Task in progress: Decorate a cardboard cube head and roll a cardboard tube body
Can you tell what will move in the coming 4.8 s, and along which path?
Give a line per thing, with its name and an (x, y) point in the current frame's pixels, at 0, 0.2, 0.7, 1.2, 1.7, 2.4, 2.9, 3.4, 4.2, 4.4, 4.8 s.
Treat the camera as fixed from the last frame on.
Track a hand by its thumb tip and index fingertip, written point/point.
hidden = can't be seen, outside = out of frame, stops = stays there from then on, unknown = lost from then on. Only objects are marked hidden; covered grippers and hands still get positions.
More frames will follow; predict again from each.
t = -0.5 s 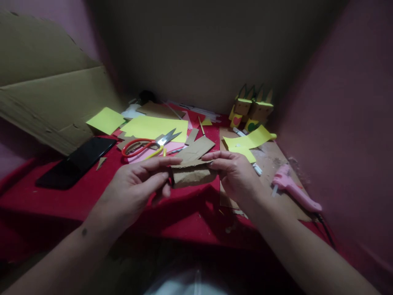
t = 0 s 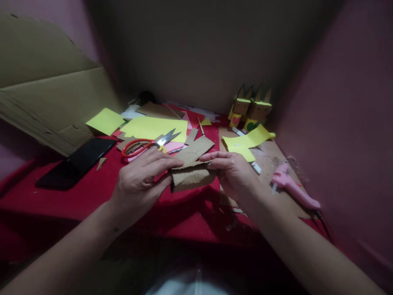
rolled brown cardboard tube: (192, 176) (191, 178) (191, 177) (184, 160) (193, 144) (188, 151) stops
pink hot glue gun: (289, 184) (289, 184) (289, 184) (282, 175) (290, 174) (250, 158) (244, 159) (247, 160) (248, 160) (243, 158) (248, 158)
left hand: (173, 169)/(187, 165) (173, 168)/(189, 167) (173, 166)/(188, 168) (164, 153)/(175, 151) (174, 136)/(186, 135) (171, 140)/(184, 143) stops
right hand: (207, 167)/(203, 159) (206, 167)/(202, 159) (205, 166)/(201, 156) (287, 173)/(285, 160) (288, 181)/(291, 164) (244, 173)/(249, 148) (240, 170)/(238, 149) (243, 171)/(240, 150) (243, 170)/(242, 151) (238, 170)/(236, 149) (243, 171)/(240, 146)

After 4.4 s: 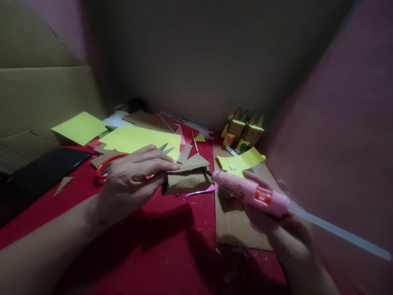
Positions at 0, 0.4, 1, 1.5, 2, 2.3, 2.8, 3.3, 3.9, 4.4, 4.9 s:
pink hot glue gun: (252, 193) (256, 193) (253, 195) (256, 194) (251, 197) (248, 200) (248, 198) (246, 202) (243, 203) stops
left hand: (172, 166)/(190, 170) (170, 167)/(187, 170) (170, 169)/(187, 172) (172, 169)/(185, 172) (173, 169)/(183, 171) (171, 169)/(184, 172) (174, 169)/(186, 172) (172, 169)/(184, 174) (174, 172)/(184, 176) stops
right hand: (245, 205)/(241, 180) (250, 207)/(245, 175) (247, 206)/(241, 180) (251, 207)/(246, 184) (248, 211)/(239, 186) (243, 215)/(238, 180) (240, 214)/(238, 181) (242, 215)/(235, 182) (239, 220)/(236, 176) (236, 223)/(234, 178) (237, 230)/(234, 178)

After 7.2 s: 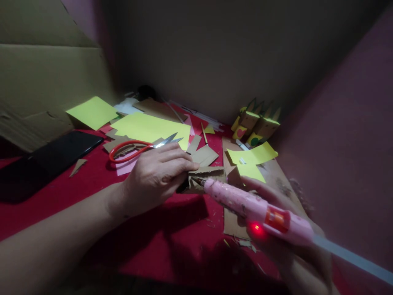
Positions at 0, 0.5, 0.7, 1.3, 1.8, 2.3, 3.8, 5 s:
rolled brown cardboard tube: (203, 179) (202, 170) (203, 169) (202, 173) (204, 175) (203, 180) (206, 172) (204, 176)
pink hot glue gun: (260, 211) (277, 205) (280, 204) (287, 215) stops
left hand: (191, 167)/(199, 173) (181, 156)/(197, 162) (180, 155)/(198, 162) (175, 161)/(195, 166) unknown

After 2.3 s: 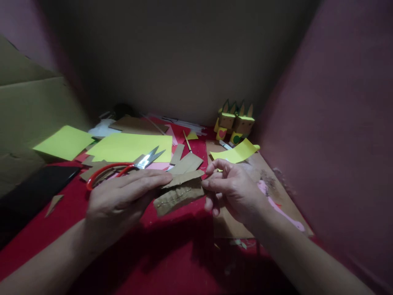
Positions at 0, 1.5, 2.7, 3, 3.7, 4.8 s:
rolled brown cardboard tube: (179, 193) (184, 184) (184, 187) (186, 184) (186, 182) (185, 187)
left hand: (155, 187)/(172, 183) (166, 187)/(176, 171) (173, 186)/(177, 172) (172, 186)/(180, 173) (171, 189)/(182, 175) (173, 188)/(183, 181)
right hand: (201, 184)/(209, 173) (204, 183)/(200, 172) (204, 188)/(197, 174) (205, 185)/(200, 172) (196, 176)/(203, 174) (199, 183)/(204, 179)

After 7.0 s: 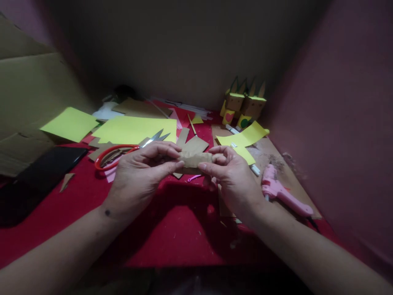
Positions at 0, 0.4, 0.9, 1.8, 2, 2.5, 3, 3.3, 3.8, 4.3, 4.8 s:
rolled brown cardboard tube: (195, 161) (190, 160) (193, 161) (196, 161) (193, 159) (187, 158) (193, 158) (198, 158) (201, 162) (196, 161) (194, 156)
left hand: (183, 161)/(182, 160) (179, 157)/(175, 159) (181, 161)/(176, 156) (187, 166)/(187, 175) (187, 166)/(189, 170) (188, 165)/(192, 160) (186, 165)/(190, 158) (182, 159)/(184, 157) (189, 170)/(188, 166) (195, 169)/(199, 163) (190, 167)/(199, 160)
right hand: (197, 164)/(212, 152) (201, 154)/(197, 160) (193, 165)/(194, 162) (191, 171)/(193, 164) (192, 168)/(195, 165) (191, 172)/(191, 161) (195, 164)/(196, 162) (199, 162)/(200, 161) (195, 168)/(199, 164) (194, 167)/(195, 160) (198, 164)/(197, 161)

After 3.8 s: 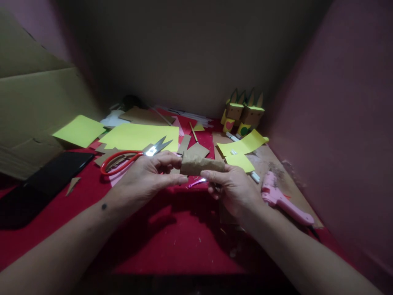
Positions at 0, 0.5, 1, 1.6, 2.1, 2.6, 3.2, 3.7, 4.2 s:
rolled brown cardboard tube: (202, 168) (198, 167) (195, 163) (200, 168) (200, 168) (195, 163) (196, 160) (197, 168) (196, 167)
left hand: (191, 176)/(190, 172) (196, 175)/(201, 169) (192, 173)/(200, 166) (193, 175)/(200, 179) (197, 179)/(201, 176) (196, 170)/(200, 160) (183, 166)/(185, 169) (188, 170)/(188, 173) (190, 171)/(192, 171)
right hand: (196, 174)/(200, 170) (195, 173)/(196, 166) (199, 170)/(198, 167) (201, 172)/(199, 169) (200, 173)/(199, 168) (199, 167)/(192, 169) (201, 165)/(194, 164) (200, 167)/(197, 167) (199, 172)/(196, 170)

